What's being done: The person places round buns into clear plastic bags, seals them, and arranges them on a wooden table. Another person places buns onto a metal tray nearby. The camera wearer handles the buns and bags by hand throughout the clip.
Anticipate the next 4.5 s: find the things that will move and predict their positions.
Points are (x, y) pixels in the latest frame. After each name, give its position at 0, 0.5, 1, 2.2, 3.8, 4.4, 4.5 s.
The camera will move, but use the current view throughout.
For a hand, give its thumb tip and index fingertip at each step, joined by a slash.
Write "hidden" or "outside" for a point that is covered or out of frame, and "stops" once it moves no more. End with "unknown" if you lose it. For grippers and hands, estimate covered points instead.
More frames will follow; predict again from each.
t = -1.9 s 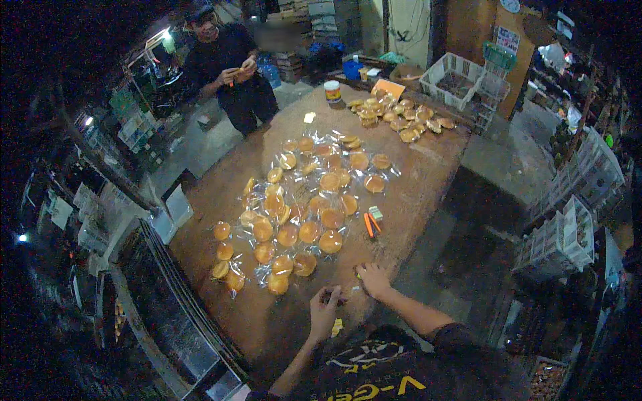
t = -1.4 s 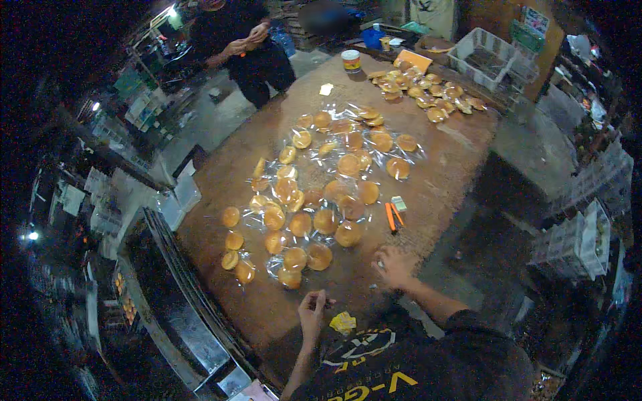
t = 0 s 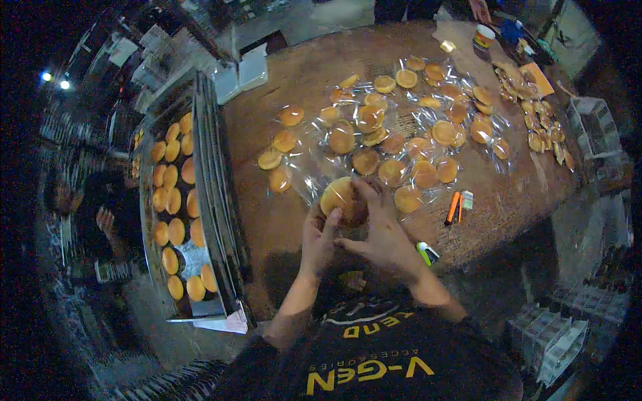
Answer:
bun in clear plastic bag: (343, 199) (323, 271) (317, 305) (311, 302) (290, 263) (296, 293) (294, 296)
left hand: (338, 211)/(334, 197) (319, 292)/(304, 242) (317, 300)/(319, 282) (285, 294)/(303, 286) (280, 272)/(282, 259) (287, 292)/(292, 286) (290, 297)/(294, 291)
right hand: (345, 230)/(362, 177) (334, 288)/(331, 277) (329, 287)/(328, 286) (309, 267)/(311, 272) (297, 257)/(300, 246) (299, 289)/(297, 279) (298, 297)/(294, 283)

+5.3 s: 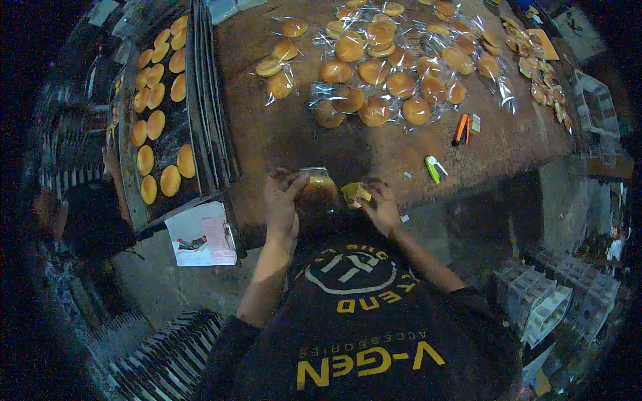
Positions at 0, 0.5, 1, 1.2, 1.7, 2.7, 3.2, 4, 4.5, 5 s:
bun in clear plastic bag: (317, 193) (335, 209) (345, 216) (346, 219) (353, 218) (337, 180) (347, 173) (354, 169) (351, 185) (344, 180)
green and white stapler: (435, 168) (435, 168) (435, 168) (435, 168) (435, 168) (417, 160) (376, 171) (423, 161) (406, 170) (408, 162)
small yellow paper label: hidden (362, 190) (311, 205) (316, 209) (351, 204) (366, 179) hidden hidden (372, 168) (364, 165)
left hand: (306, 177)/(289, 169) (315, 198)/(303, 189) (309, 206)/(303, 199) (310, 208)/(307, 202) (346, 209)/(342, 197) (354, 181)/(347, 173) (357, 189)/(346, 188) (392, 190)/(383, 183) (366, 174)/(355, 156) (351, 168)/(343, 154)
right hand: (365, 198)/(366, 186) (369, 194)/(370, 187) (316, 209)/(319, 200) (315, 215)/(315, 204) (356, 208)/(356, 204) (417, 158)/(426, 152) (395, 155)/(387, 153) (417, 146)/(405, 149) (401, 165)/(412, 157) (365, 179)/(365, 165)

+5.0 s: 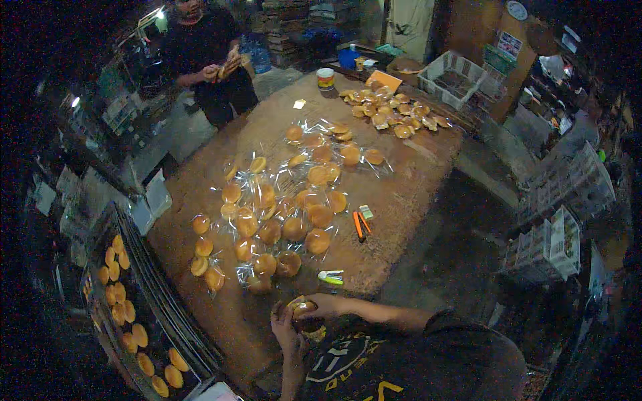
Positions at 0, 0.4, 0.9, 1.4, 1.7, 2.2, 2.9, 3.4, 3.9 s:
bun in clear plastic bag: (306, 316) (369, 140) (390, 140) stops
bun in clear plastic bag: (373, 156) (373, 156) (373, 156) (373, 156) (377, 156) (292, 244) (264, 342) (290, 339) (309, 326)
left hand: (290, 310)/(279, 302) (269, 310)/(271, 307) (265, 329)/(281, 334) (274, 312)/(284, 315) (264, 316)/(275, 318) (273, 300)/(249, 288) (254, 342)/(252, 330) (267, 338)/(273, 327) (300, 325)/(297, 307)
right hand: (300, 313)/(298, 302) (336, 204)/(323, 204) (309, 306)/(310, 303) (384, 180)/(382, 187) (385, 165)/(385, 169) (310, 254)/(302, 251) (271, 312)/(273, 316) (291, 306)/(286, 303) (311, 287)/(307, 293)

